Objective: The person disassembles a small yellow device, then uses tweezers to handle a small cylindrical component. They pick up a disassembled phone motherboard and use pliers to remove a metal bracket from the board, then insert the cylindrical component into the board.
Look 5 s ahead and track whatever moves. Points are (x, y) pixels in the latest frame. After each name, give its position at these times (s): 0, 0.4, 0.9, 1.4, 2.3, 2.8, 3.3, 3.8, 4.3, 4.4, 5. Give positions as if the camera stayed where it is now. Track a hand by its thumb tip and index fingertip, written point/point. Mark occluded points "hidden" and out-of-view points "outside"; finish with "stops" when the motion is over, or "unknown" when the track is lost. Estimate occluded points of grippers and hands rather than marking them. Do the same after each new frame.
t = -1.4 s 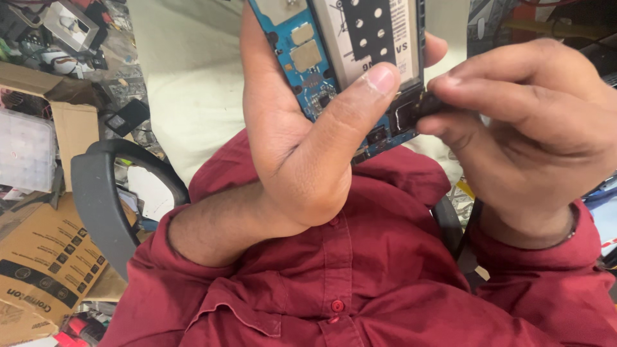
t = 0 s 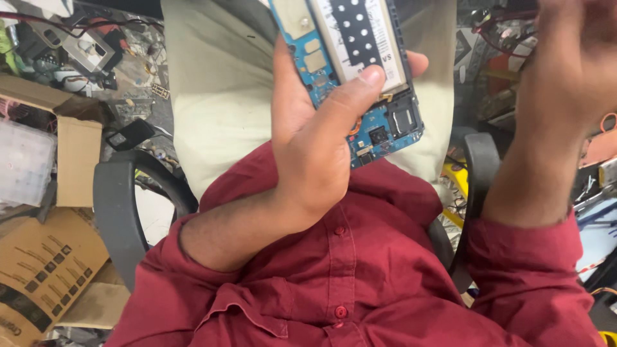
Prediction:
opened phone with blue motherboard and battery: (349, 60) (353, 52) (344, 48) (334, 60) (327, 57) (325, 56) (320, 44) (329, 45) (349, 57) (349, 56) (349, 46)
small black phone component: hidden (404, 120) (414, 113) (415, 120) (407, 115) (408, 115) (448, 38) outside outside stops
left hand: (363, 75)/(349, 35) (375, 87)/(342, 11) (372, 87)/(333, 14) (371, 107)/(351, 34) (363, 96)/(315, 22) (359, 101)/(320, 29) (351, 81)/(326, 33) (343, 67)/(335, 13) (337, 66)/(348, 15) (341, 70)/(351, 21) (377, 93)/(347, 15)
right hand: (523, 4)/outside (409, 125)/(421, 107) (418, 138)/(447, 81) (428, 128)/(434, 109) (412, 133)/(425, 114) (402, 130)/(428, 103) (421, 43)/(447, 32) outside (362, 141)/(371, 101) (360, 123)/(369, 95) (405, 89)/(416, 29)

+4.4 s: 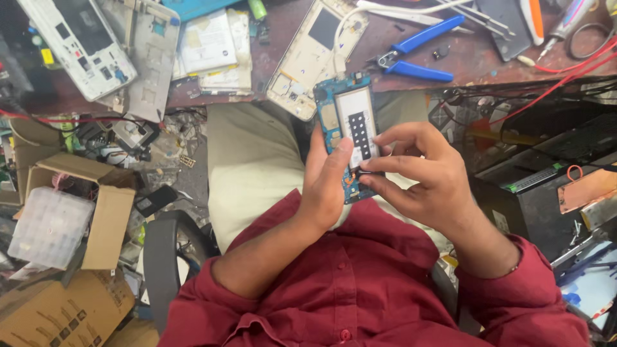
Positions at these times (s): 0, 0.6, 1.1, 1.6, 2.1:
opened phone with blue motherboard and battery: (349, 135) (349, 129) (358, 123) (316, 31) (323, 18)
left hand: (344, 144)/(349, 112) (371, 158)/(346, 109) (386, 160)/(350, 89) (323, 70)/outside (334, 58)/outside
right hand: (361, 180)/(365, 160) (390, 155)/(392, 117) (390, 135)/(386, 93) (358, 146)/(350, 111) (343, 132)/(340, 96)

